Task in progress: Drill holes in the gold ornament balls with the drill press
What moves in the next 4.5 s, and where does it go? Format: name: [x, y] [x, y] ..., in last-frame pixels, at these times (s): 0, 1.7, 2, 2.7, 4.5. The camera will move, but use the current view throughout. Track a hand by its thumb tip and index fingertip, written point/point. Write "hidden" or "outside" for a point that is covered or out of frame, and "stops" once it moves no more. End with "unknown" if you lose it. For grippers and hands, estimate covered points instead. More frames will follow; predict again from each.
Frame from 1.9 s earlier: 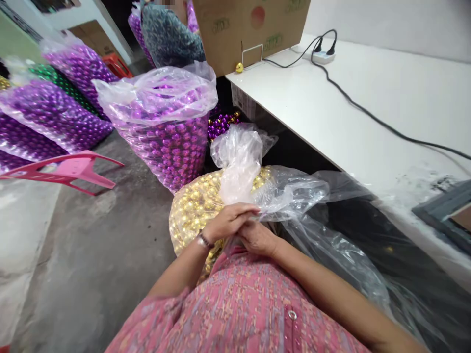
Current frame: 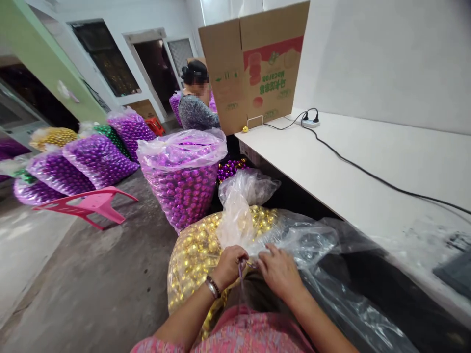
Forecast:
clear plastic bag of gold ornament balls: [217, 253] [221, 246] [221, 247] [222, 244] [219, 250]
purple tie string: [241, 273] [233, 264] [236, 257] [245, 250] [249, 238]
left hand: [242, 260]/[248, 261] [224, 259]/[224, 275] [228, 258]/[230, 255] [240, 243]/[242, 245] [245, 247]/[247, 250]
right hand: [257, 257]/[254, 258] [240, 255]/[245, 249] [247, 249]/[252, 244] [243, 255]/[246, 251] [241, 243]/[242, 238]

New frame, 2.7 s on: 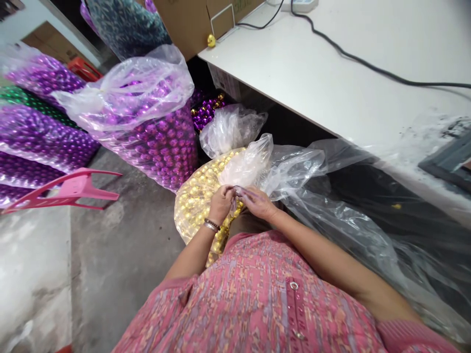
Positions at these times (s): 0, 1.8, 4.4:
clear plastic bag of gold ornament balls: [213, 194] [212, 200] [204, 208]
purple tie string: [237, 193] [239, 182] [174, 194]
left hand: [231, 189]/[233, 190] [235, 191]/[238, 193] [206, 244]/[195, 239]
right hand: [236, 198]/[238, 194] [232, 188]/[233, 184] [167, 197]/[174, 206]

